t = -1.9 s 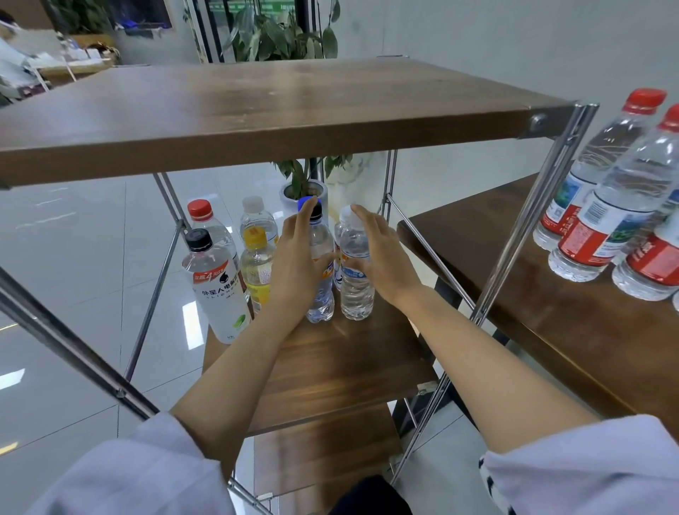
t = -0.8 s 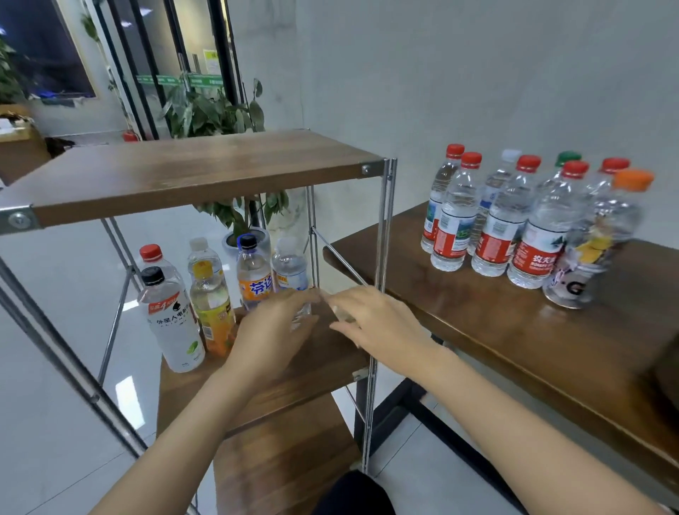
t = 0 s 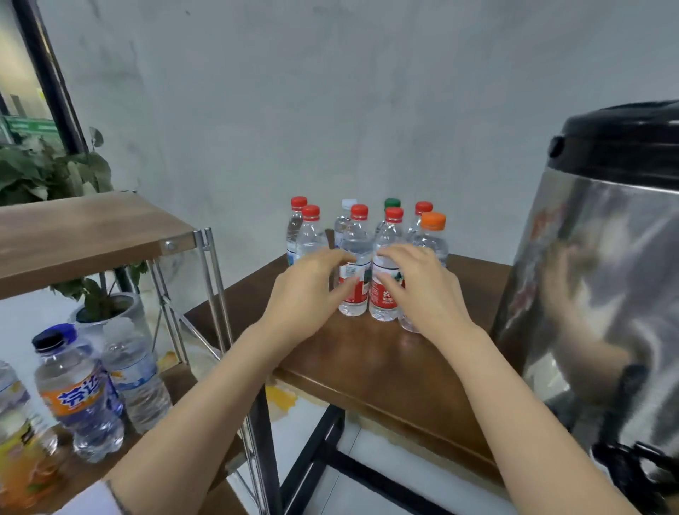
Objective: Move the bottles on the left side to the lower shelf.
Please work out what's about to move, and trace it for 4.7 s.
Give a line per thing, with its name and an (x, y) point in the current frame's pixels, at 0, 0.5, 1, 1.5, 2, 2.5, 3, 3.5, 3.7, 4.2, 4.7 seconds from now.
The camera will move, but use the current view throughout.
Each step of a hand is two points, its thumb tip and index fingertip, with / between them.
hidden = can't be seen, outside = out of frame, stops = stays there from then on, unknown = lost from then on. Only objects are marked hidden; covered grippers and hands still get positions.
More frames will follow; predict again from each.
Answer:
red-capped water bottle: (386, 265) (386, 265) (389, 271) (390, 273) (368, 297) (281, 377) (79, 500) outside outside outside outside
orange-capped Gatorade bottle: (430, 253) (430, 253) (423, 273) (424, 275) (407, 297) (331, 372) (171, 465) (48, 509) (24, 511) (7, 487) (2, 475)
left hand: (357, 274)/(356, 255) (399, 240)/(400, 200) (403, 262)/(398, 212) (408, 265)/(400, 218) (388, 295)/(378, 239) (299, 385)/(285, 303) (110, 486)/(65, 400) outside outside outside outside
right hand: (379, 270)/(378, 247) (414, 246)/(427, 203) (411, 261)/(428, 210) (409, 267)/(426, 219) (390, 303)/(403, 248) (316, 381)/(314, 304) (141, 486)/(120, 400) outside outside outside outside

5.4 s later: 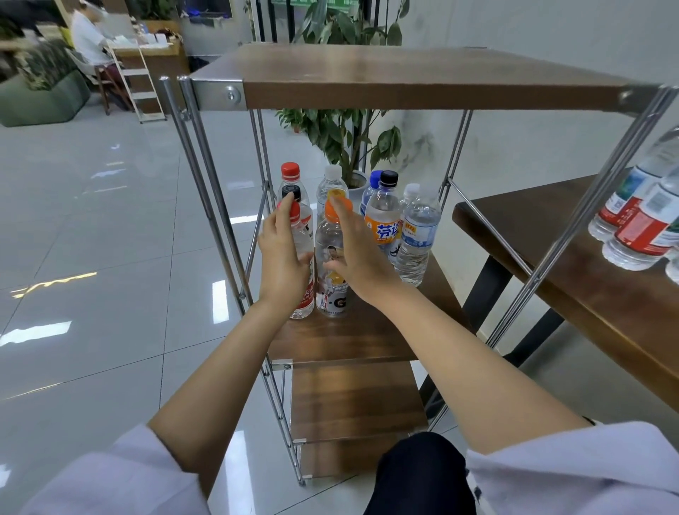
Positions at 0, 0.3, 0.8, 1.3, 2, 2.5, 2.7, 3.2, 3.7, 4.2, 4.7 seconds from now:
red-capped water bottle: (650, 218) (650, 218) (650, 218) (650, 218) (650, 218) outside outside outside outside outside outside
red-capped water bottle: (674, 265) (674, 265) (674, 265) (674, 265) (674, 265) outside outside outside outside outside outside
left hand: (311, 254)/(289, 195) (320, 266)/(313, 213) (420, 295)/(429, 266) (663, 307)/(675, 279) outside outside outside outside outside outside outside
right hand: (323, 263)/(330, 196) (338, 269)/(338, 205) (450, 308)/(446, 279) outside outside outside outside outside outside outside outside

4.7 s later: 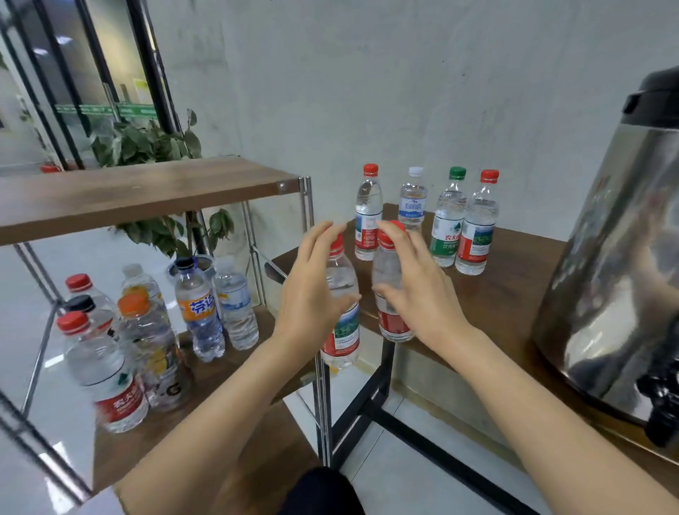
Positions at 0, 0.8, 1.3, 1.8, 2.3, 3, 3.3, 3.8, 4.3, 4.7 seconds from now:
red-capped water bottle: (339, 303) (217, 366) (213, 344) (211, 332) (210, 326) (210, 325) (200, 309) stops
red-capped water bottle: (393, 285) (258, 348) (245, 331) (242, 320) (240, 316) (239, 316) (240, 287) stops
left hand: (355, 294)/(341, 228) (238, 351)/(210, 297) (231, 330)/(200, 284) (225, 322)/(196, 280) (223, 316)/(196, 276) (221, 319)/(194, 274) (211, 324)/(191, 273) (232, 325)/(232, 291) (341, 279)/(343, 251) (376, 206)/(379, 183)
right hand: (374, 285)/(380, 219) (241, 345)/(242, 289) (228, 327)/(233, 277) (226, 318)/(231, 272) (227, 313)/(230, 269) (227, 316)/(231, 268) (238, 318)/(232, 265) (255, 325)/(237, 284) (372, 281)/(364, 256) (402, 212)/(402, 187)

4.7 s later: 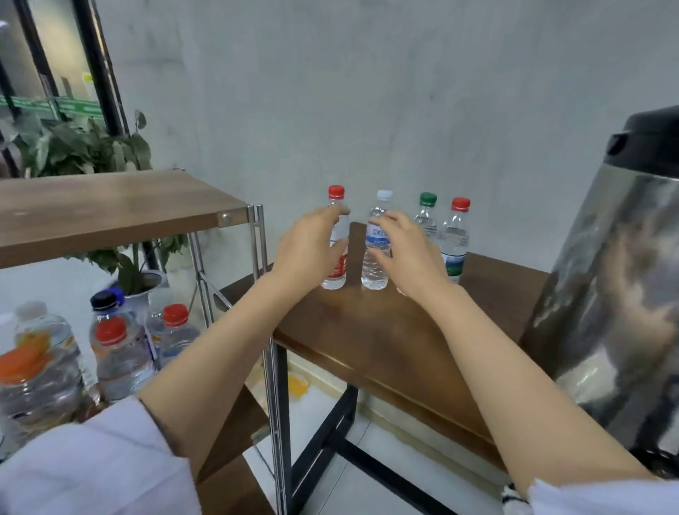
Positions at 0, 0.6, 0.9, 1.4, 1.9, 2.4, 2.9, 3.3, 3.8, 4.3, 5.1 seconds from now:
red-capped water bottle: (336, 238) (336, 238) (336, 241) (338, 241) (338, 256) (322, 312) (216, 397) (102, 453) (16, 503) outside outside
white-capped water bottle with blue label: (378, 241) (378, 241) (378, 242) (377, 243) (377, 256) (377, 308) (275, 390) (152, 437) (75, 473) (37, 490) (19, 484)
left hand: (342, 238)/(346, 211) (356, 222)/(347, 184) (348, 223)/(342, 187) (348, 232)/(345, 190) (350, 254)/(351, 206) (341, 303)/(332, 236) (236, 383)/(212, 309) (123, 438)/(81, 360) (41, 477)/outside outside outside
right hand: (371, 245)/(371, 216) (373, 222)/(377, 186) (373, 225)/(378, 190) (372, 232)/(375, 192) (372, 253)/(372, 207) (365, 304)/(366, 239) (258, 386)/(249, 311) (128, 435)/(116, 354) (46, 472)/(29, 392) (11, 488)/outside outside

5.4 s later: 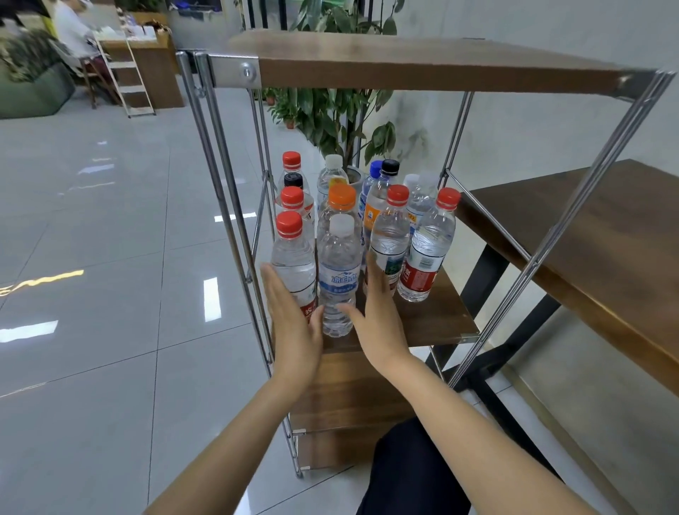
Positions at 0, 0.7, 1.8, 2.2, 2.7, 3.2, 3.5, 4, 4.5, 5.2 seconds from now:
left hand: (322, 303)/(265, 263) (314, 322)/(267, 280) (677, 311)/outside outside outside outside outside outside outside outside
right hand: (332, 300)/(363, 246) (353, 312)/(371, 281) outside outside outside outside outside outside outside outside

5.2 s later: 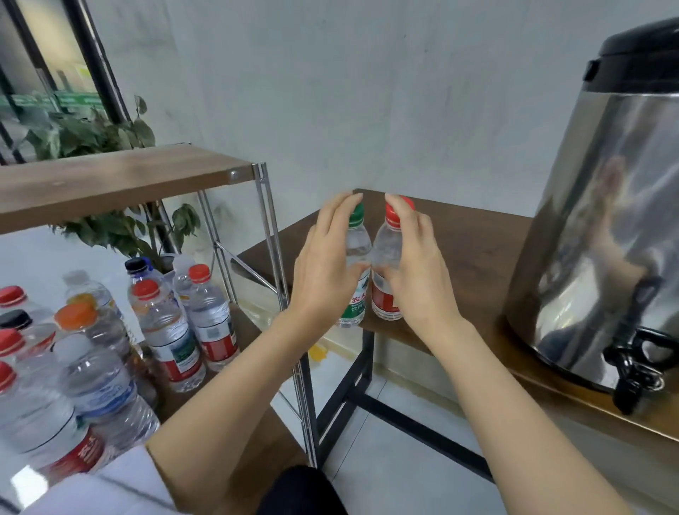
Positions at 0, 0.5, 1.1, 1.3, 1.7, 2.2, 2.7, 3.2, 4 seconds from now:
green-capped water bottle: (354, 267) (257, 339) (192, 374) (187, 368) (184, 359) (185, 356) (185, 355) (174, 358) (174, 358)
red-capped water bottle: (390, 261) (285, 333) (216, 358) (214, 351) (212, 340) stops
left hand: (363, 259)/(357, 193) (270, 332)/(242, 268) (203, 363)/(167, 311) (193, 356)/(161, 307) (190, 345)/(153, 299) (189, 344)/(153, 297) (186, 345)/(145, 295) (171, 416)/(149, 366) (158, 482)/(142, 434)
right hand: (380, 262)/(388, 196) (273, 328)/(276, 253) (205, 356)/(196, 293) (206, 347)/(196, 288) (198, 339)/(192, 282) (194, 340)/(191, 282) (195, 343)/(192, 281) (199, 384)/(190, 315) (217, 474)/(195, 417)

